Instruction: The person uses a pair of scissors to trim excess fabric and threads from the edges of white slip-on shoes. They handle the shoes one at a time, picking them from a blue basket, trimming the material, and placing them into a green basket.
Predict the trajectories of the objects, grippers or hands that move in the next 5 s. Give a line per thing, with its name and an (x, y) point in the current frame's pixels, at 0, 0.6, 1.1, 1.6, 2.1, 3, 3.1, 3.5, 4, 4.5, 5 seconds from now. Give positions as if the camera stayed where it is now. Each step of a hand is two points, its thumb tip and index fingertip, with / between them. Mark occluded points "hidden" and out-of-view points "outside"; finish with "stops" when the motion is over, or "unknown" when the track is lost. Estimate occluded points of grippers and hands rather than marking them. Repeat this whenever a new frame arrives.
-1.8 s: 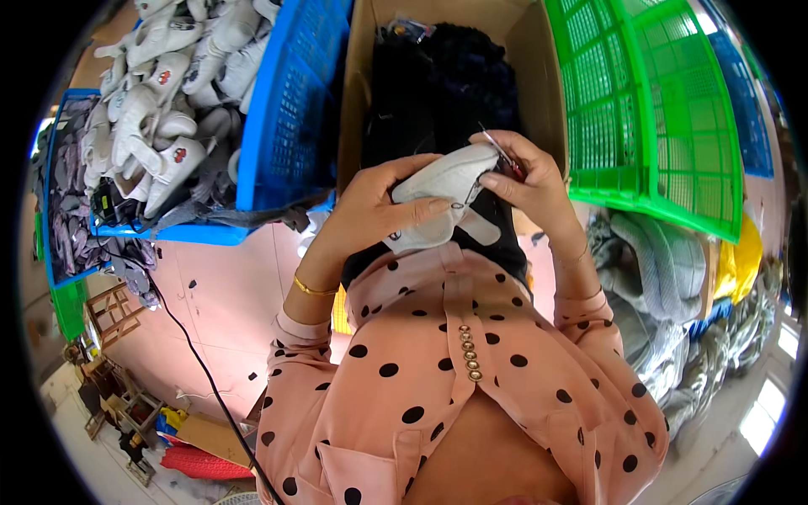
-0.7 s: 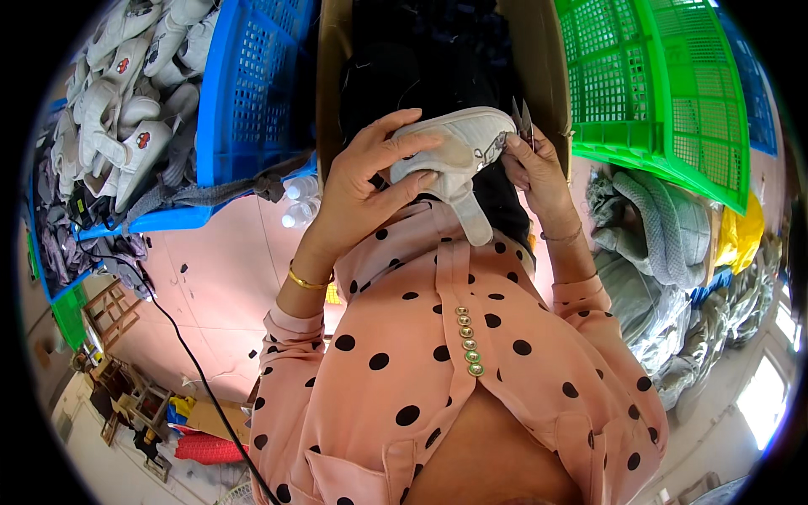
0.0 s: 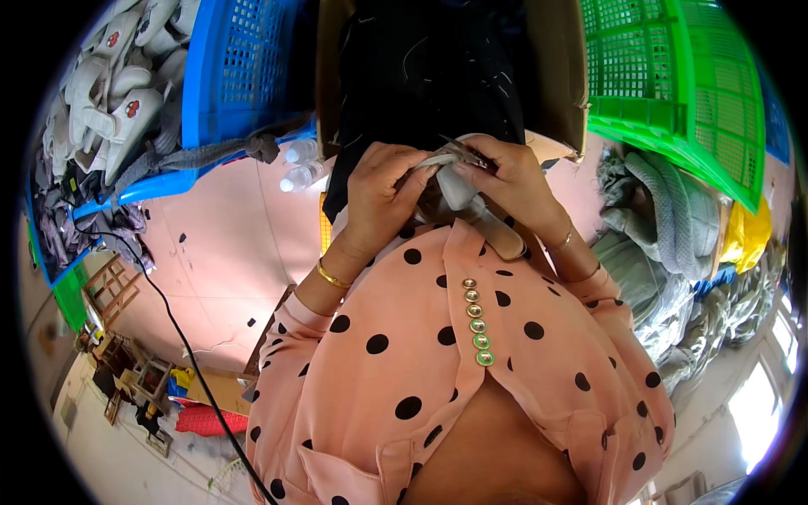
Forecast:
white shoe upper with strap and red car patch: (454, 181) (444, 198) (441, 191) (439, 191) (433, 190) (440, 180) (437, 181) stops
small thread-snip scissors: (468, 154) (474, 160) (468, 178) (463, 176) (452, 171) (466, 158) (467, 160) (462, 161) (456, 164) stops
left hand: (427, 166)/(429, 155) (438, 184)/(446, 182) (425, 178)/(431, 175) (422, 176)/(431, 173) (425, 174)/(434, 170) (419, 158)/(424, 161) (416, 159)/(421, 160) (413, 160)/(418, 159) stops
right hand: (461, 165)/(461, 144) (460, 176)/(456, 168) (468, 192)/(498, 181) (465, 190)/(492, 177) (448, 163)/(447, 143) (459, 170)/(482, 148) (462, 178)/(487, 155) (458, 179)/(486, 161) (452, 177)/(480, 162) (446, 178)/(468, 159) (450, 178)/(478, 162)

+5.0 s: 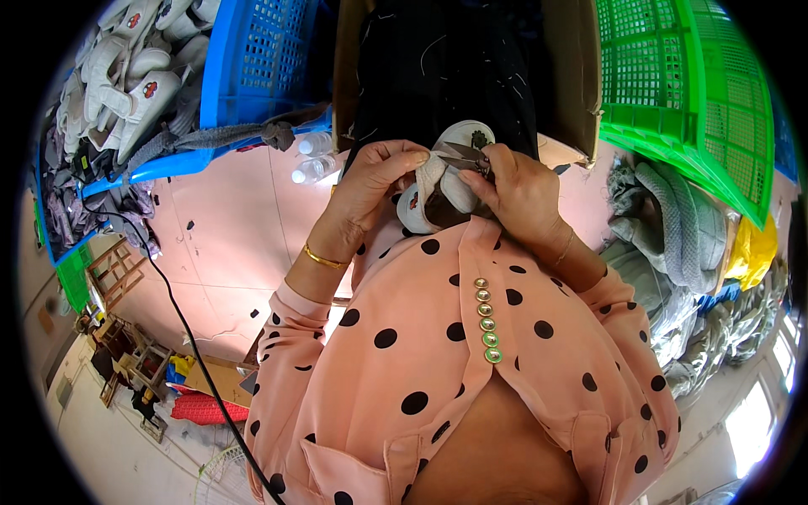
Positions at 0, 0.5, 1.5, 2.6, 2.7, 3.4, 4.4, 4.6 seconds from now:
left hand: (422, 153)/(431, 154) (428, 152)/(434, 154) (421, 154)/(428, 155) (429, 156)/(436, 156) (431, 157)/(437, 157) (436, 165)/(443, 161) (427, 161)/(437, 156) (425, 162)/(435, 157)
right hand: (463, 175)/(491, 161) (463, 174)/(493, 161) (471, 174)/(499, 161) (469, 171)/(496, 158) (470, 170)/(496, 157) (466, 138)/(475, 122) (470, 174)/(498, 154) (470, 173)/(498, 156)

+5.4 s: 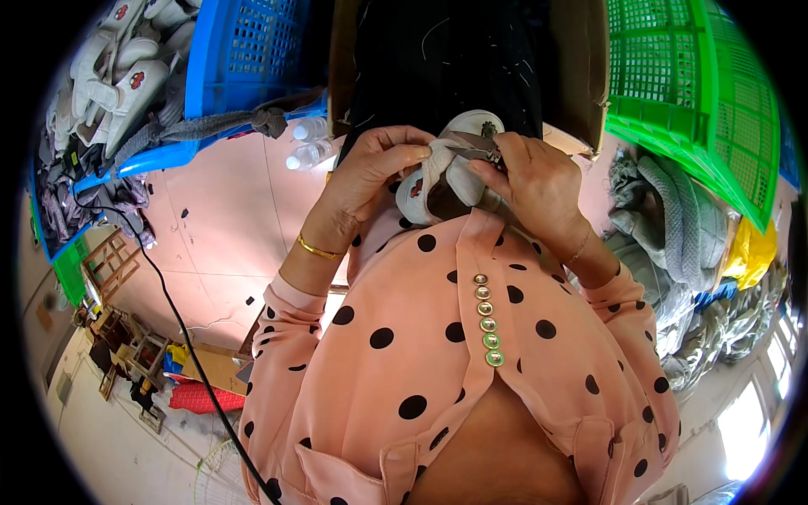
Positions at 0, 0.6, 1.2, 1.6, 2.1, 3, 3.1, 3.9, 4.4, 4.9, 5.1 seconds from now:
white shoe upper with strap and red car patch: (448, 168) (447, 169) (449, 168) (449, 168) (450, 169) (452, 171) (452, 171) (474, 151) (509, 57) (518, 12) (508, 15)
small thread-snip scissors: (478, 148) (474, 148) (479, 148) (478, 149) (486, 144) (472, 146) (472, 146) (480, 130) (604, 65) (640, 96) (620, 102)
left hand: (426, 150)/(437, 144) (424, 152)/(435, 144) (425, 151)/(435, 143) (422, 152)/(433, 146) (422, 152)/(434, 144) (423, 151)/(434, 144) (423, 151)/(434, 145) (441, 147)/(454, 134) (444, 71)/(480, 55) (407, 7)/outside (444, 17)/outside
right hand: (472, 166)/(504, 153) (466, 162)/(493, 147) (473, 164)/(500, 146) (469, 163)/(496, 147) (479, 154)/(500, 139) (471, 161)/(503, 151) (471, 160)/(502, 152) (490, 107)/(500, 97) (556, 75)/(551, 50) (583, 77)/(602, 42) (571, 81)/(593, 45)

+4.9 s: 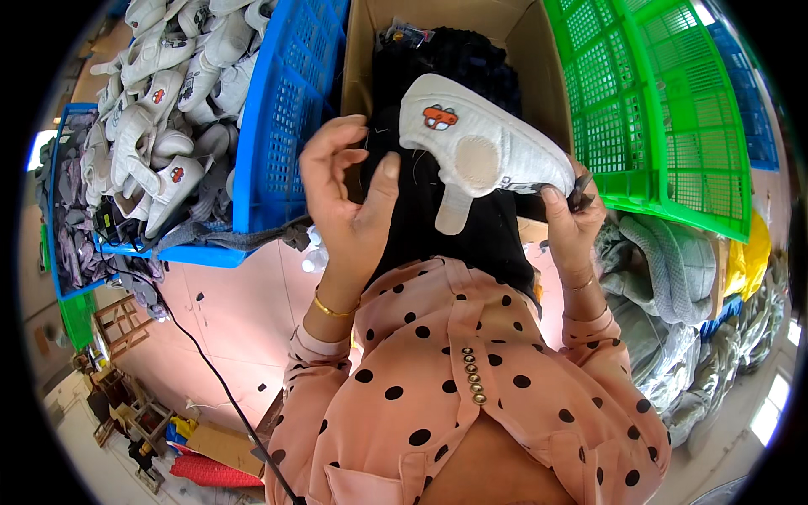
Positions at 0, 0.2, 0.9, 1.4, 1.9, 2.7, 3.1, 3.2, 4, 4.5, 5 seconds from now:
white shoe upper with strap and red car patch: (480, 145) (470, 155) (465, 221) (467, 234) (466, 244) (463, 235) stops
small thread-snip scissors: (578, 192) (564, 201) (511, 213) (494, 215) (492, 221) (484, 214) (488, 213) (495, 205) (490, 202) (487, 203) (497, 217)
left hand: (399, 166)/(361, 133) (424, 172)/(401, 121) (428, 220)/(443, 187) (458, 308)/(481, 293) (461, 248)/(467, 235) (467, 220)/(466, 210) (464, 215)/(467, 206) (463, 211)/(467, 198) (462, 202)/(462, 193) (464, 203)/(464, 198) (462, 206)/(468, 196)
right hand: (532, 190)/(546, 153) (523, 196)/(539, 158) (485, 227)/(488, 189) (476, 234)/(473, 215) (475, 235)/(472, 214) (471, 222)/(478, 212) (479, 219)/(493, 212) (489, 214)/(506, 203) (493, 214)/(519, 210) (491, 215)/(516, 210) (477, 231)/(480, 206)

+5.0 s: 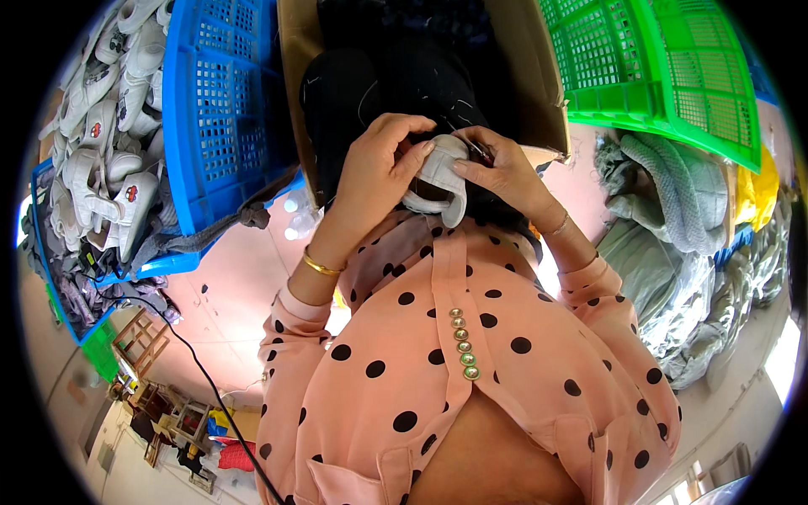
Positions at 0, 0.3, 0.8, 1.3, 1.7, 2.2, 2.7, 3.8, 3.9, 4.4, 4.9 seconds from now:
white shoe upper with strap and red car patch: (437, 174) (432, 194) (428, 195) (427, 197) (420, 187) (415, 174) (417, 173) (457, 189) (461, 185) (453, 183) (455, 180)
small thread-snip scissors: (473, 148) (472, 163) (464, 164) (458, 165) (449, 157) (446, 142) (442, 144) (492, 147) (489, 147) (479, 143) (480, 142)
left hand: (425, 143)/(431, 130) (428, 172)/(432, 162) (412, 144)/(410, 144) (418, 176)/(411, 168) (416, 151)/(410, 149) (408, 133)/(413, 124) (415, 130)/(416, 117) (439, 178)/(445, 161) (438, 178)/(444, 167) (432, 175)/(431, 172) (430, 169)/(427, 163)
right hand: (450, 168)/(452, 139) (449, 186)/(444, 153) (445, 190)/(435, 157) (436, 189)/(431, 157) (431, 172)/(431, 146) (446, 157)/(477, 151) (441, 155)/(477, 149) (482, 174)/(461, 152) (480, 173)/(460, 151) (467, 167)/(451, 146) (469, 169)/(455, 144)

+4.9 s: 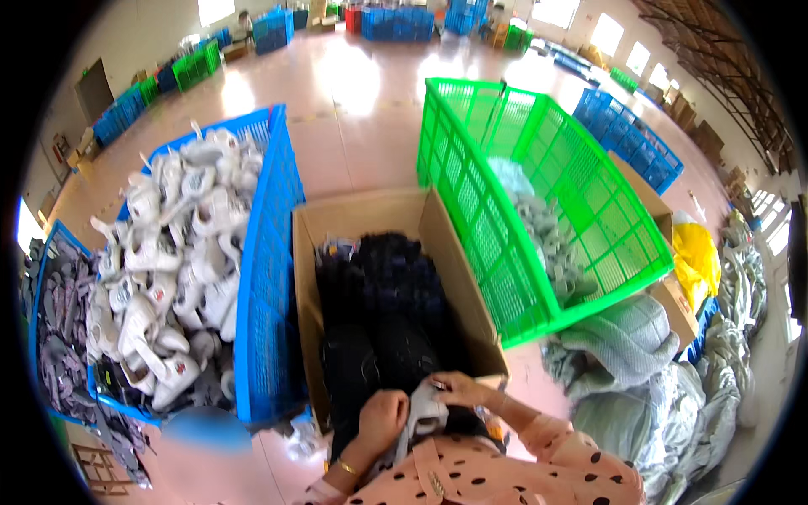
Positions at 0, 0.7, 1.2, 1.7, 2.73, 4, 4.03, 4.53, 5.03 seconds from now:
left hand: (407, 405)/(404, 401) (411, 406)/(412, 396) (406, 394)/(407, 396) (412, 403)/(410, 400) (402, 395)/(402, 393) (390, 414)/(391, 399) (392, 421)/(394, 407) (398, 417)/(398, 417) (412, 432)/(411, 438)

